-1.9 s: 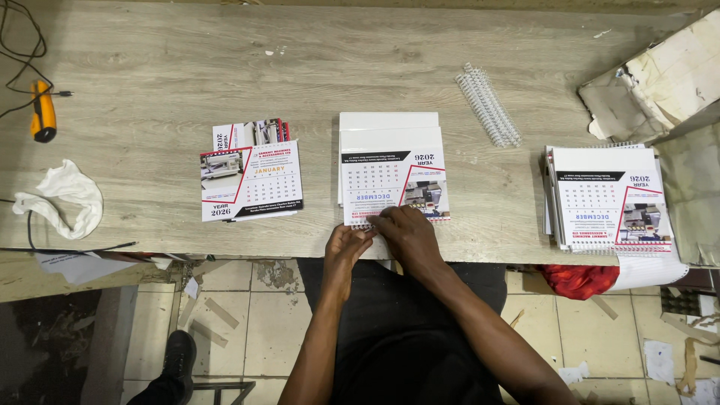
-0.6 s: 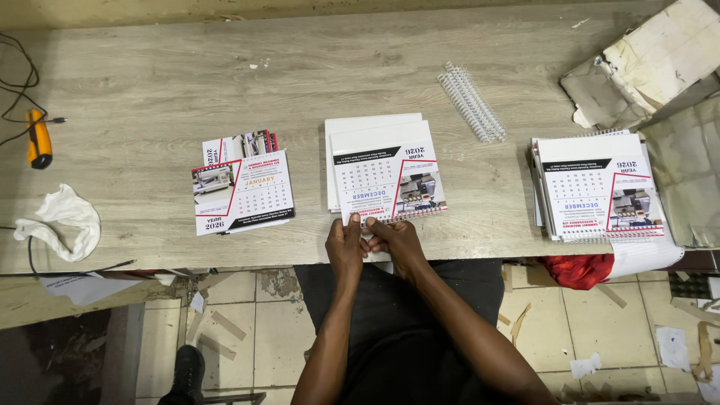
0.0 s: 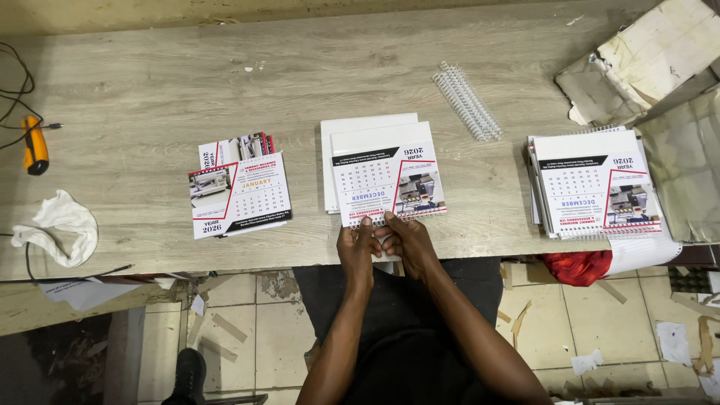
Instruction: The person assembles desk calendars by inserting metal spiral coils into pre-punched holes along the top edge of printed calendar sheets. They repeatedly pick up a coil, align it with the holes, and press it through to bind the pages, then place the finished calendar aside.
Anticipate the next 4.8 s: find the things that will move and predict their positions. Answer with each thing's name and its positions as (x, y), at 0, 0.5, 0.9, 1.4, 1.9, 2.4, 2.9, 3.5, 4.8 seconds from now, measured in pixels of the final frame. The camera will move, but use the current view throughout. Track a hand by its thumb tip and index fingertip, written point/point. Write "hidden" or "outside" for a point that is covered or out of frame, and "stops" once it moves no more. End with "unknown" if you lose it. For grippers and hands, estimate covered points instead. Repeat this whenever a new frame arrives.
spiral-bound desk calendar: (387, 174) (385, 175) (384, 175) (384, 174) (388, 176) (402, 183) (562, 179) (612, 186) (612, 186)
white calendar backing board: (369, 121) (369, 121) (369, 121) (369, 121) (369, 121) (369, 121) (369, 121) (369, 121) (381, 176)
left hand: (367, 220)/(367, 227) (360, 216)/(362, 222) (357, 220)/(356, 219) (380, 222)/(372, 224) (364, 215)/(352, 221) (375, 227)/(382, 234) (378, 223)/(381, 220) (377, 227)/(382, 226) (293, 196)/(265, 193)
right hand: (386, 213)/(376, 231) (416, 211)/(413, 220) (420, 213)/(421, 214) (413, 215)/(421, 211) (417, 217)/(425, 214) (440, 211)/(438, 215) (622, 189)/(630, 171) (559, 132)/(559, 110) (437, 204)/(439, 193)

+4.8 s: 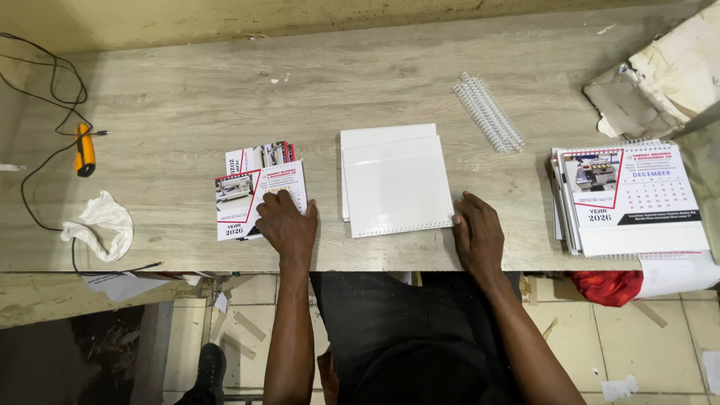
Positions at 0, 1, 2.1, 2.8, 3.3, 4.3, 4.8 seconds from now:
set of printed calendar pages: (261, 199) (238, 217) (403, 200) (401, 184) (402, 188) (393, 207) (393, 205)
white calendar backing board: (398, 186) (404, 191) (393, 158) (403, 159) (402, 174) (392, 195) (393, 194)
left hand: (313, 203)/(286, 200) (201, 240)/(198, 236) (351, 217)/(351, 209) (365, 193)/(351, 170) (371, 196)/(365, 184) (345, 228)/(358, 239) (345, 237)/(353, 235)
right hand: (455, 216)/(457, 204) (474, 228)/(471, 214) (438, 195)/(444, 183) (440, 190)/(454, 156) (434, 195)/(436, 180) (496, 147)/(502, 144) (494, 146)/(501, 134)

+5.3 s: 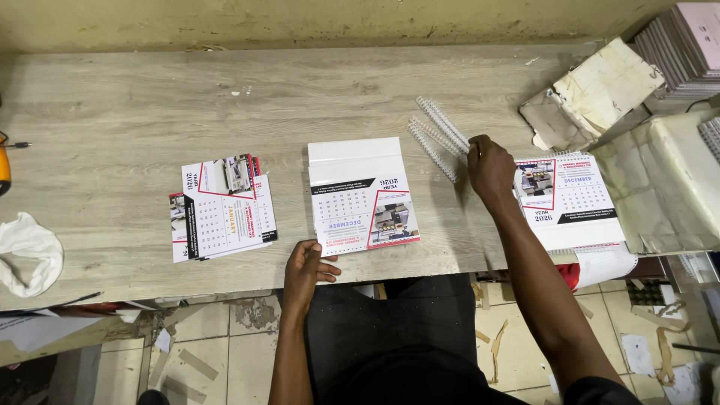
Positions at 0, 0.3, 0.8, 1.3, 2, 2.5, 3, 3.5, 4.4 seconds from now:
set of printed calendar pages: (363, 211) (365, 214) (364, 214) (365, 214) (364, 214) (364, 214) (364, 211) (369, 203) (376, 198)
white calendar backing board: (362, 202) (363, 204) (363, 206) (363, 205) (362, 205) (362, 205) (362, 202) (367, 195) (374, 189)
white metal spiral coil: hidden hidden (451, 132) (463, 193) (370, 252) (369, 251) (370, 248) (378, 238) (384, 232)
left hand: (317, 245)/(324, 244) (316, 245)/(323, 244) (315, 245)/(324, 244) (325, 269)/(328, 249) (325, 268)/(334, 251) (332, 257)/(337, 254) (332, 250)/(338, 252) (340, 244)/(346, 246) (346, 227)/(352, 242)
right hand: (475, 149)/(471, 144) (454, 153)/(453, 148) (461, 148)/(463, 139) (465, 206)/(463, 196) (352, 253)/(347, 246) (357, 256)/(348, 252) (349, 276)/(351, 274) (358, 233)/(361, 251) (374, 226)/(371, 240)

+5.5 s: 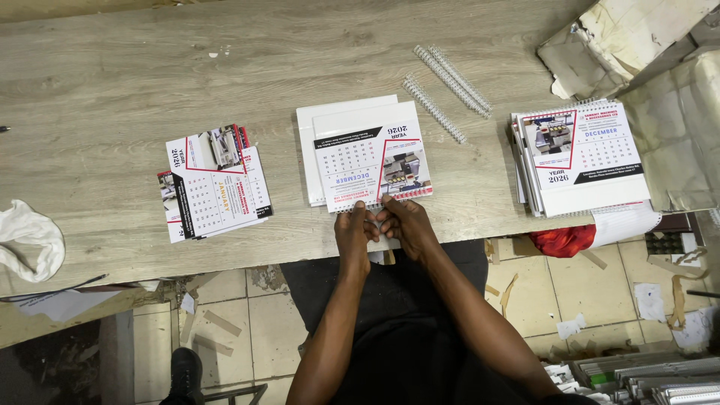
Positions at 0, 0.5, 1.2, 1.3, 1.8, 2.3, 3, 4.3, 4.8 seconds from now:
set of printed calendar pages: (372, 166) (376, 167) (368, 177) (367, 176) (367, 176) (364, 176) (365, 181) (368, 228) (368, 227)
white calendar backing board: (370, 156) (375, 158) (366, 167) (365, 167) (365, 167) (362, 166) (363, 171) (366, 217) (366, 215)
white metal spiral coil: (380, 204) (382, 205) (377, 216) (376, 216) (376, 213) (373, 214) (374, 218) (376, 266) (376, 267)
left hand: (360, 205)/(366, 211) (360, 203)/(363, 211) (358, 213)/(357, 213) (355, 210)/(355, 213) (329, 212)/(338, 217) (359, 212)/(359, 220) (361, 212)/(360, 225) (376, 262)/(382, 273) (381, 263)/(386, 272)
right hand: (383, 198)/(382, 213) (389, 200)/(385, 211) (382, 207)/(380, 222) (378, 212)/(375, 222) (382, 207)/(379, 218) (379, 205)/(377, 223) (386, 209)/(384, 221) (399, 258)/(399, 263) (410, 258)/(408, 259)

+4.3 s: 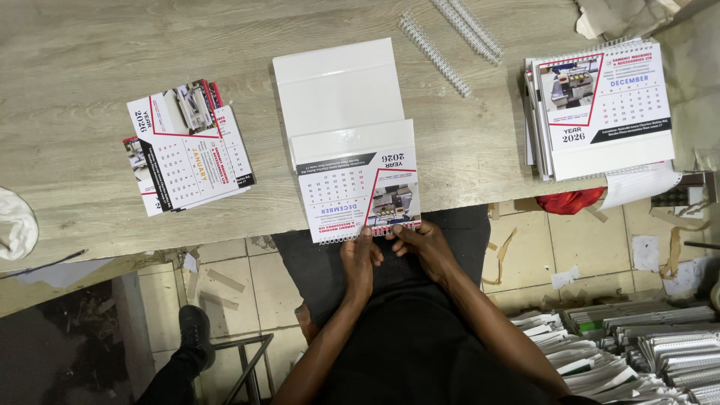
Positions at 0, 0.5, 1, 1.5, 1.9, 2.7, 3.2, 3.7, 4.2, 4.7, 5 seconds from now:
set of printed calendar pages: (359, 195) (359, 193) (360, 194) (360, 192) (357, 194) (358, 192) (359, 195) (363, 199) (372, 196) (375, 195) (390, 189)
white calendar backing board: (357, 182) (357, 181) (358, 181) (358, 179) (355, 181) (357, 181) (357, 182) (361, 186) (369, 183) (371, 181) (384, 178)
white metal spiral coil: (368, 235) (368, 235) (369, 236) (368, 235) (367, 236) (367, 235) (368, 236) (372, 240) (383, 237) (390, 237) (409, 234)
left hand: (368, 231)/(375, 241) (374, 231)/(379, 239) (382, 231)/(384, 242) (379, 227)/(385, 239) (394, 236)/(391, 241) (393, 232)/(393, 238) (392, 232)/(390, 236) (370, 232)/(381, 247) (355, 234)/(352, 239) (359, 238)/(369, 248) (376, 244)/(392, 259)
right hand: (393, 226)/(392, 232) (404, 226)/(402, 227) (407, 226)/(403, 226) (404, 228)/(405, 230) (405, 224)/(402, 230) (404, 224)/(406, 231) (402, 223)/(404, 230) (409, 226)/(412, 230) (407, 231)/(411, 228) (388, 234)/(388, 241) (403, 226)/(402, 235)

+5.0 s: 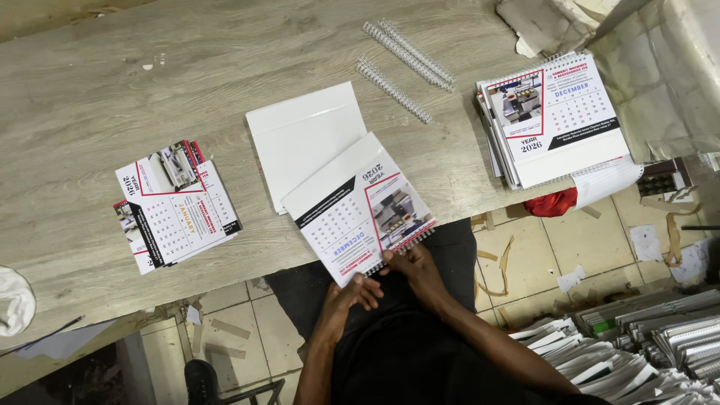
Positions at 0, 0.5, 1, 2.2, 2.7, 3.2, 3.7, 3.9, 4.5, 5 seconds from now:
set of printed calendar pages: (366, 219) (592, 121) (566, 130) stops
white calendar backing board: (359, 209) (592, 105) (563, 119) stops
set of printed calendar pages: (170, 202) (170, 202) (170, 202) (168, 205) (171, 205) (171, 203) (42, 235) (221, 210) (348, 151) (338, 179)
white calendar backing board: (308, 139) (308, 139) (308, 139) (308, 139) (308, 139) (308, 139) (308, 139) (308, 139) (305, 154) (308, 157)
white metal spiral coil: (390, 260) (593, 171) (577, 175) stops
left hand: (360, 274)/(379, 286) (357, 265)/(369, 260) (224, 251)/(216, 244) (220, 232)/(202, 238) (194, 159)/(155, 171) (178, 160)/(161, 170) outside (138, 260)/(152, 261) (280, 210)/(262, 201) (277, 230)/(271, 215)
right hand: (383, 253)/(384, 262) (589, 159)/(601, 180) (521, 185)/(509, 206) (402, 213)/(404, 234) (395, 215)/(398, 232) (399, 214)/(401, 231) (390, 221)/(394, 236) (351, 245)/(337, 222) (390, 163)/(390, 141) (386, 185)/(383, 167)

